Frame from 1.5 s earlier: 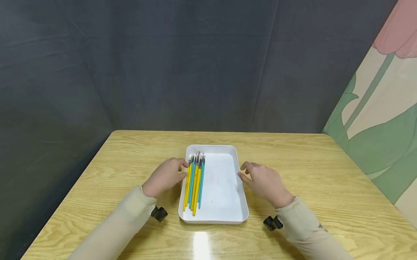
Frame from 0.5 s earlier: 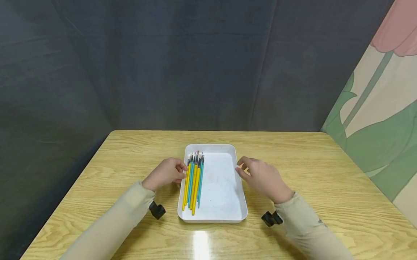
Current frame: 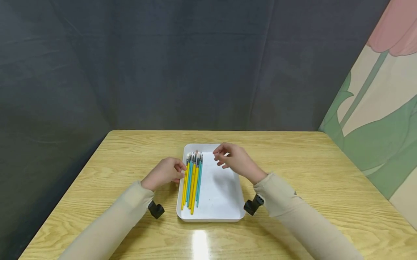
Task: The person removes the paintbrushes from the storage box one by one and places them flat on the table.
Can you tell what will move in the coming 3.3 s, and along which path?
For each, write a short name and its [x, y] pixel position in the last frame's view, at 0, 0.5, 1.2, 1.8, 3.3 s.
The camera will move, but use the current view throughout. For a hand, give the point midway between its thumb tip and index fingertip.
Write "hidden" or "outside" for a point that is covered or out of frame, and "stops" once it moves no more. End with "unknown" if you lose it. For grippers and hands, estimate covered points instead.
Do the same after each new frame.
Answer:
teal fine-tipped paintbrush: [199, 181] [199, 181] [200, 181] [204, 182] [249, 165]
right hand: [219, 157] [210, 167] [205, 172] [206, 174] [252, 156]

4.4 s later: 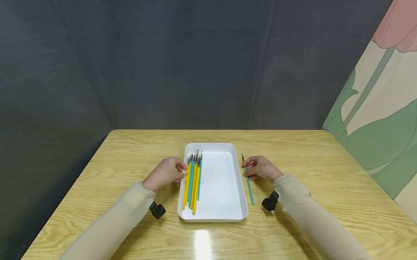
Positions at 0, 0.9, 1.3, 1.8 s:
right hand: [247, 171] [249, 168] [248, 154] [220, 154]

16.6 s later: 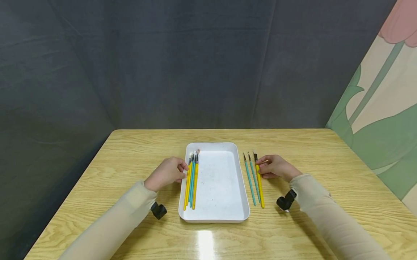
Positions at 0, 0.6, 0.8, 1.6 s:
right hand: [261, 167] [261, 167] [261, 166] [241, 157]

